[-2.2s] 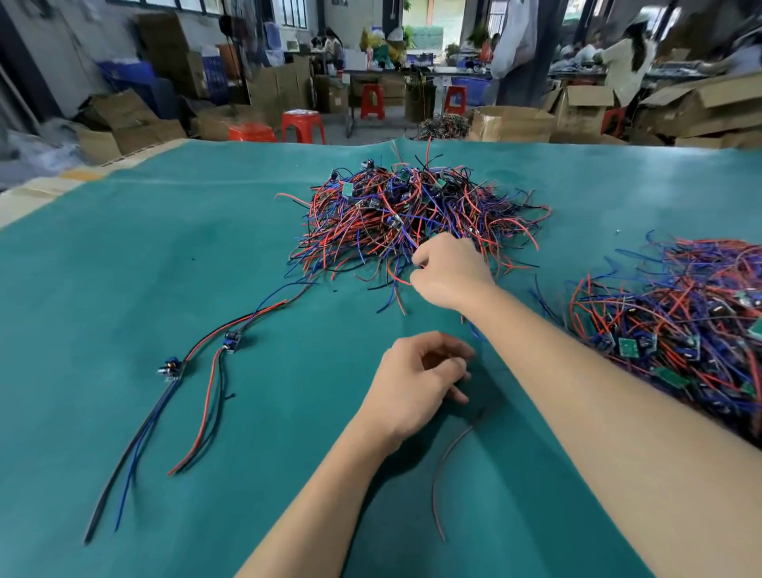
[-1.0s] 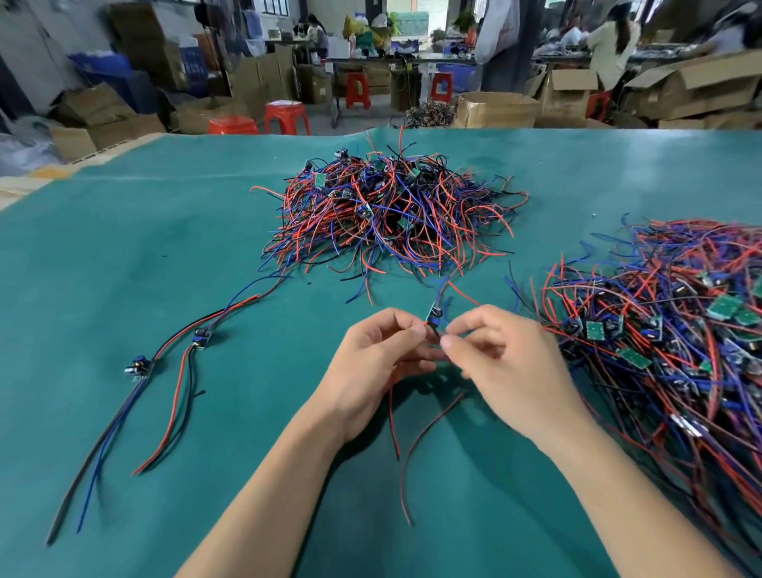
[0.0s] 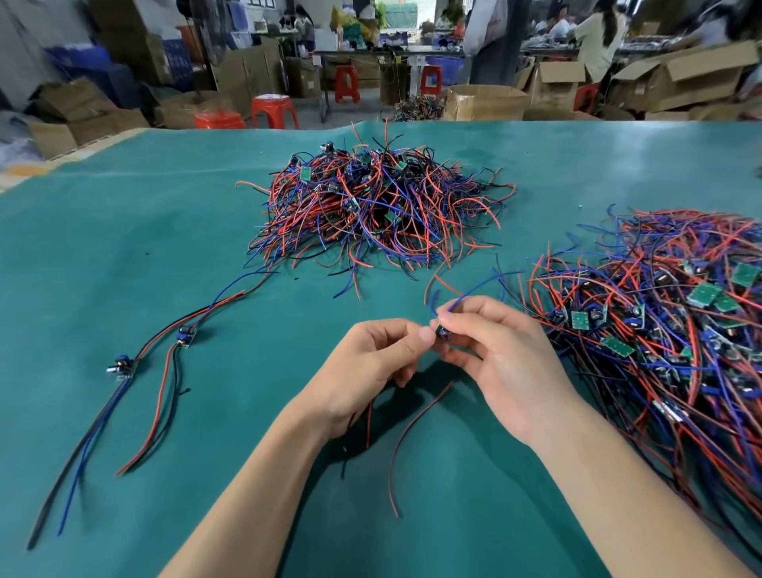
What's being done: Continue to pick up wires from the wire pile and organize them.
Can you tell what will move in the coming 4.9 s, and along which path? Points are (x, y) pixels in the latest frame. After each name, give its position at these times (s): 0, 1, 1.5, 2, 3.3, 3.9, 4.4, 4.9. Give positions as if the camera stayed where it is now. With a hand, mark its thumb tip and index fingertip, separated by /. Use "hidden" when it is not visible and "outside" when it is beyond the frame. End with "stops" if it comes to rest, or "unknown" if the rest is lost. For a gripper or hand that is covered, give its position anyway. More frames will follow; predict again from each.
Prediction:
small circuit board with red, blue and black wires: (442, 330) (422, 311) (496, 285) (596, 276) hidden hidden hidden hidden
green circuit board with long colored wires: hidden hidden hidden hidden (355, 267) (423, 313) (425, 319) (445, 341)
left hand: (434, 333)/(436, 356) (412, 320)/(420, 338) (437, 343)/(447, 367) (425, 340)/(436, 354) (366, 293)/(393, 296) (422, 335)/(438, 352) (429, 333)/(438, 356) (444, 354)/(446, 379)
right hand: (436, 317)/(442, 319) (507, 282)/(500, 297) (481, 282)/(476, 303) (596, 265)/(612, 293) (384, 357)/(396, 378) (428, 304)/(422, 316) (437, 304)/(435, 310) (552, 258)/(548, 270)

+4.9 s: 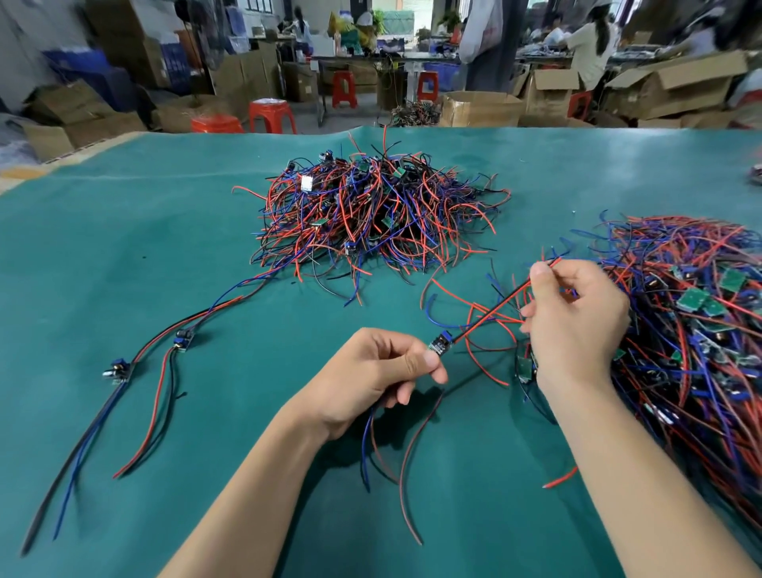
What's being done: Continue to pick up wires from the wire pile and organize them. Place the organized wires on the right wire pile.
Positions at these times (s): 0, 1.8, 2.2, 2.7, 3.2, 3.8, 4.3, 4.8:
green circuit board with long colored wires: (441, 344) (118, 408) stops
small blue switch board with colored wires: hidden hidden (356, 257) (424, 273) (432, 338) (416, 323) (423, 331) (398, 334)
left hand: (440, 357)/(442, 382) (417, 355)/(426, 351) (413, 357)/(430, 357) (398, 323)/(414, 321) (425, 359)/(426, 345) (419, 340)/(422, 356) (432, 338)/(427, 364) (393, 311)/(420, 330)
right hand: (546, 262)/(542, 275) (250, 264)/(254, 269) (351, 276)/(342, 253) (415, 282)/(430, 265) (432, 322)/(421, 300) (426, 325)/(441, 320) (428, 329)/(437, 312) (405, 356)/(396, 348)

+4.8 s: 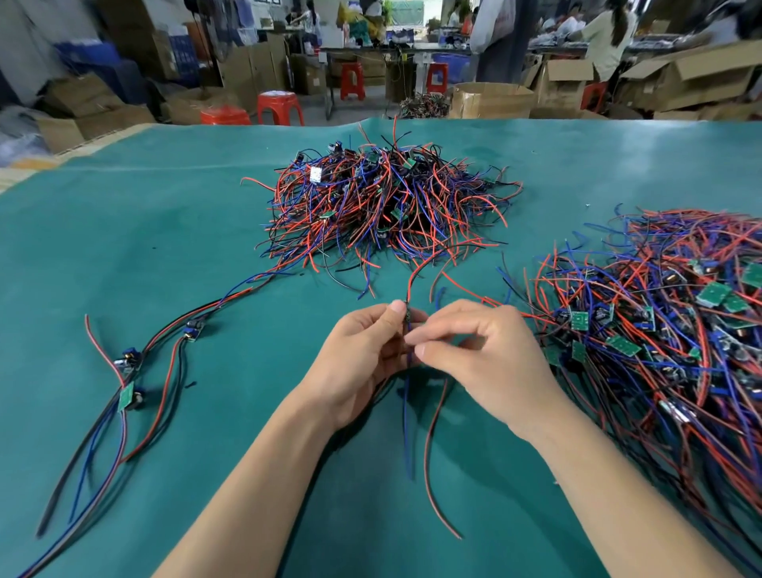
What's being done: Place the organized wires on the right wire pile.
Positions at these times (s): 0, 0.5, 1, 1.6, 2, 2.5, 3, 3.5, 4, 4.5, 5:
small blue switch board with colored wires: (407, 327) (433, 325) (446, 339) (420, 306) (476, 285) (614, 210) (127, 424) stops
small circuit board with red, blue and black wires: hidden hidden hidden hidden hidden hidden hidden hidden (338, 214) (336, 223) (423, 190)
left hand: (403, 303)/(430, 323) (433, 338)/(449, 354) (446, 346)/(456, 374) (419, 319)/(434, 337) (435, 339)/(444, 363) (438, 350)/(448, 369) (410, 357)/(432, 338) (411, 331)/(423, 325) (384, 306)/(388, 295) (392, 318)/(391, 297) (389, 310)/(388, 296)
right hand: (414, 348)/(406, 340) (442, 318)/(440, 320) (508, 280)/(503, 293) (544, 270)/(530, 280) (462, 289)/(463, 285) (596, 210)/(597, 224) (250, 267)/(267, 274) (335, 233)/(334, 226) (363, 250)/(355, 239) (317, 254)/(322, 212) (410, 207)/(415, 175)

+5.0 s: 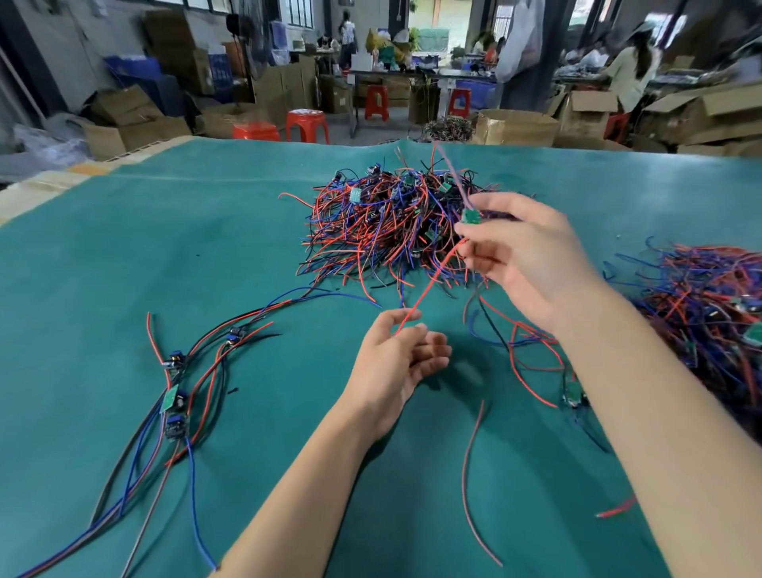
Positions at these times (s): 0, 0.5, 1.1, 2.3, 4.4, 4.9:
small circuit board with red, blue and black wires: (472, 217) (483, 317) (464, 328) (497, 388) (204, 381) (204, 381)
loose reddish-brown wire: (464, 483) (464, 483) (464, 483) (380, 511) hidden hidden
left hand: (428, 330)/(427, 316) (468, 340)/(479, 340) (473, 345)/(468, 351) (499, 398)/(483, 403) (465, 370)/(470, 362) (475, 375)/(491, 370)
right hand: (458, 233)/(464, 202) (485, 333)/(465, 310) (464, 342)/(439, 320) (560, 303)/(560, 313) (307, 280)/(321, 300) (414, 275)/(418, 234)

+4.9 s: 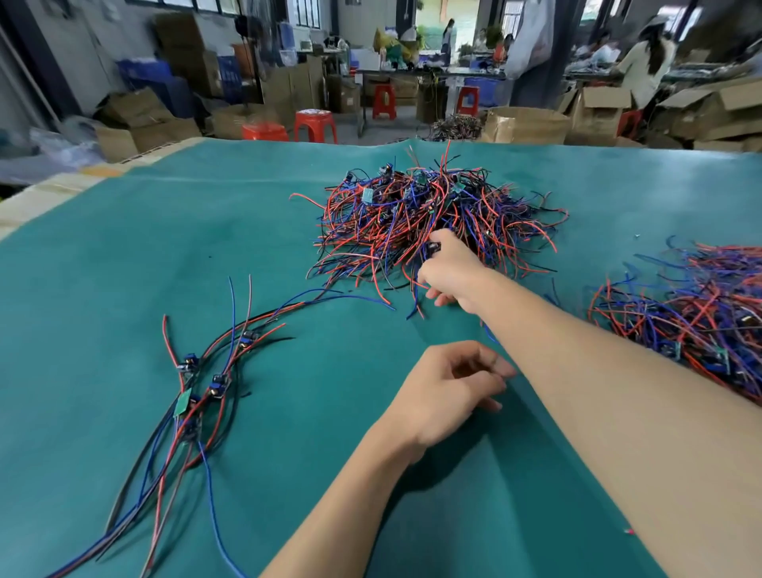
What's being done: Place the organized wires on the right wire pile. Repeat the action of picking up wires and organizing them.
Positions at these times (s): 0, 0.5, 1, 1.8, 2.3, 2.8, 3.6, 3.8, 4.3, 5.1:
small circuit board with red and black wires: (433, 248) (431, 256) (430, 255) (531, 266) (494, 351) (490, 356) (502, 368) (508, 375) (595, 406) hidden
loose reddish-brown wire: hidden hidden (489, 432) (609, 494) hidden hidden (607, 484) stops
left hand: (494, 381)/(511, 376) (494, 387)/(511, 380) (596, 403)/(619, 430) (586, 413)/(580, 411) (479, 338)/(497, 360) (485, 348)/(485, 348) (502, 377)/(508, 367) (510, 387)/(520, 376) (504, 392)/(521, 384) (486, 381)/(504, 382)
right hand: (428, 277)/(431, 235) (436, 274)/(428, 250) (425, 279)/(424, 251) (510, 270)/(524, 255) (494, 359)/(484, 338) (487, 341)/(483, 336) (523, 331)/(533, 326) (570, 317)/(575, 317) (747, 269)/(734, 264) (434, 268)/(453, 222)

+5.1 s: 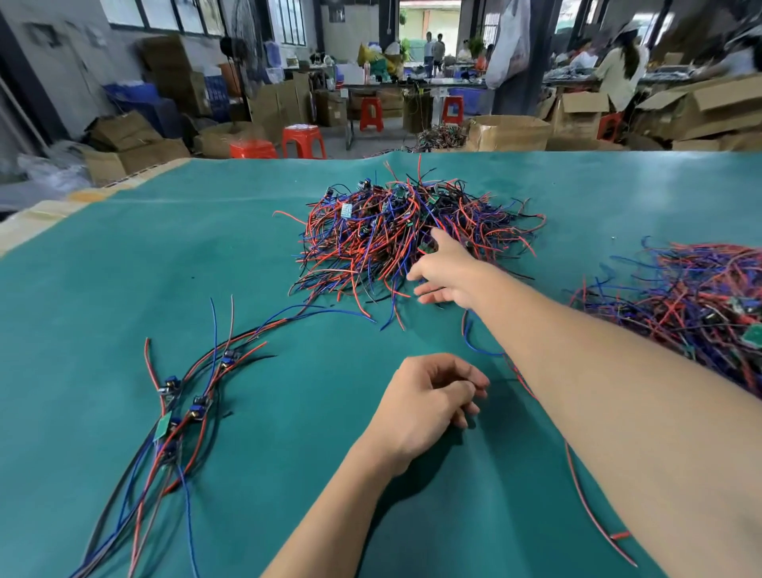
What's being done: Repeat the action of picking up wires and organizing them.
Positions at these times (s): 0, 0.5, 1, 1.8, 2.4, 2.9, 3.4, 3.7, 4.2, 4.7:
small circuit board with red, blue and black wires: hidden (422, 258) (445, 307) (460, 357) (482, 372) (460, 332) (639, 281) (694, 346) hidden hidden
small circuit board with red, blue and black wires: hidden hidden hidden hidden hidden hidden hidden hidden (451, 273) (460, 287)
left hand: (462, 391)/(480, 391) (461, 391)/(481, 390) (431, 345)/(448, 345) (475, 379)/(478, 366) (479, 391)/(482, 389) (466, 354)/(464, 375) (506, 417)/(510, 427) (490, 393)/(498, 400) (470, 389)/(487, 392) (469, 387)/(484, 390)
right hand: (412, 279)/(430, 234) (423, 284)/(420, 259) (431, 314)/(441, 306) (470, 340)/(470, 335) (682, 295)/(669, 292) (452, 337)/(460, 364) (628, 268)/(604, 290) (698, 322)/(705, 347) (438, 296)/(450, 266) (461, 292)/(456, 293)

